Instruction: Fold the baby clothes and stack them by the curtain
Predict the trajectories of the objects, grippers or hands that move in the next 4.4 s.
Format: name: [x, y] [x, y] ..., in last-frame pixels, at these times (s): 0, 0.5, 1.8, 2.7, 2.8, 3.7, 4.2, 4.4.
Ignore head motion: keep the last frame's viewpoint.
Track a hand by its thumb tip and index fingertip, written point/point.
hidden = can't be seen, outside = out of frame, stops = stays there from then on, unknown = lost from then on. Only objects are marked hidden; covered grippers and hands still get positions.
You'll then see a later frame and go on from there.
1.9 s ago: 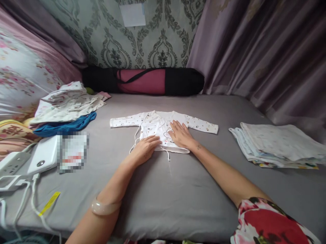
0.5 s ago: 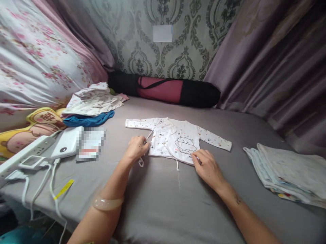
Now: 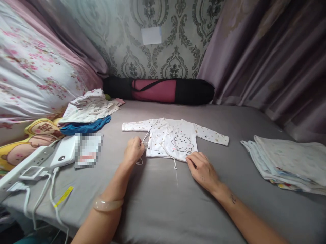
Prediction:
left hand: [140, 144]/[142, 144] [127, 147]/[128, 148] [139, 130]/[139, 129] [150, 137]/[150, 136] [149, 136]/[149, 136] [168, 144]/[164, 135] [169, 148]/[163, 138] [168, 149]/[164, 138]
right hand: [189, 159]/[187, 163] [189, 160]/[187, 165] [190, 160]/[186, 163] [188, 159]/[184, 161] [188, 159]/[184, 161] [170, 139]/[168, 131] [175, 145]/[176, 136] [175, 145]/[176, 137]

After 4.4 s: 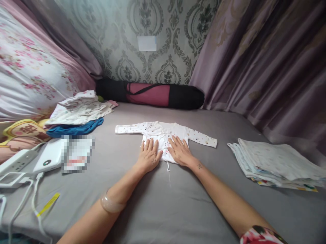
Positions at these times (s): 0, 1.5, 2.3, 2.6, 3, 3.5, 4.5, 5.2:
left hand: [162, 151]/[158, 141] [138, 141]/[142, 140] [127, 136]/[128, 136] [124, 136]/[125, 135] [133, 139]/[133, 140] [143, 151]/[140, 155] [145, 153]/[140, 154] [156, 155]/[158, 144]
right hand: [168, 148]/[169, 140] [138, 130]/[142, 124] [126, 131]/[126, 127] [126, 129]/[126, 125] [165, 132]/[163, 126] [189, 154]/[191, 159] [188, 158]/[183, 154] [176, 159]/[175, 147]

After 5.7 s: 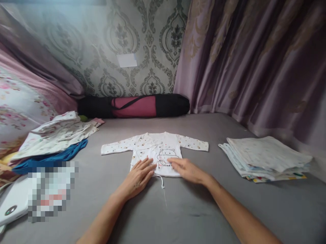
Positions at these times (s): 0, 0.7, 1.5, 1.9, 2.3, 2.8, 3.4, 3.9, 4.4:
left hand: [153, 173]/[157, 166] [170, 150]/[169, 154] [181, 145]/[177, 136] [184, 149]/[179, 135] [182, 149]/[179, 133] [143, 152]/[140, 143] [139, 152]/[138, 146] [135, 150]/[135, 146] [110, 151]/[107, 150]
right hand: [173, 163]/[166, 159] [191, 143]/[185, 144] [204, 135]/[204, 134] [202, 132]/[201, 132] [187, 127]/[186, 127] [165, 130]/[164, 129] [168, 135]/[173, 131] [160, 136]/[165, 130] [155, 139]/[158, 134]

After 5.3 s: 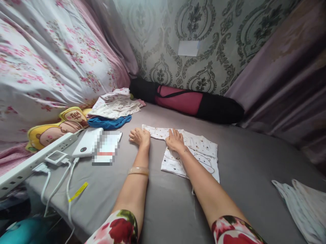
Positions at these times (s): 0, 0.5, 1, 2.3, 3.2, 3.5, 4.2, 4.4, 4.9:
left hand: [143, 130]/[141, 131] [151, 121]/[150, 120] [171, 120]/[169, 121] [179, 141]/[181, 132] [187, 145]/[185, 138] [187, 143]/[186, 137] [188, 144]/[188, 137] [185, 142]/[183, 136] [182, 140]/[180, 133]
right hand: [168, 137]/[170, 130] [165, 138]/[168, 129] [185, 135]/[185, 132] [204, 146]/[199, 139] [191, 147]/[190, 139] [196, 145]/[194, 138] [191, 145]/[191, 137] [188, 147]/[188, 138] [189, 146]/[189, 139]

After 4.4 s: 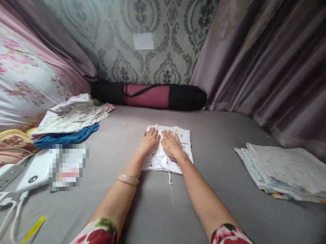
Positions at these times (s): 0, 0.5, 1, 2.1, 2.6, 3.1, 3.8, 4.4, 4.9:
white patterned baby shirt: [168, 148] [168, 148] [168, 148] [168, 148] [168, 148] [166, 149] [166, 149] [168, 157] [169, 154]
left hand: [159, 136]/[158, 130] [157, 135]/[154, 129] [156, 134]/[155, 129] [152, 168]/[154, 159] [138, 171]/[142, 166] [141, 170]/[140, 173] [140, 165]/[148, 162] [138, 174]/[149, 171] [144, 154]/[145, 155]
right hand: [162, 140]/[162, 132] [163, 139]/[164, 132] [163, 138]/[166, 132] [175, 182]/[171, 164] [191, 185]/[182, 172] [194, 177]/[183, 177] [193, 172]/[181, 165] [206, 180]/[187, 178] [197, 158]/[192, 156]

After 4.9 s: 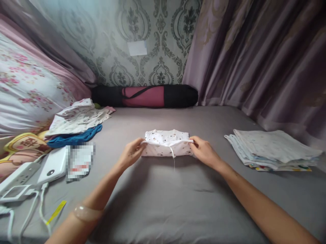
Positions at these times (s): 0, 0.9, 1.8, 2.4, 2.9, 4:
left hand: [146, 143]/[147, 145] [148, 132]/[148, 132] [159, 136]/[159, 133] [163, 139]/[162, 134] [163, 139]/[159, 133] [155, 137]/[150, 132]
right hand: [191, 143]/[187, 142] [185, 133]/[186, 133] [162, 141]/[160, 134] [165, 141]/[163, 134] [169, 139]/[170, 132] [177, 136]/[182, 131]

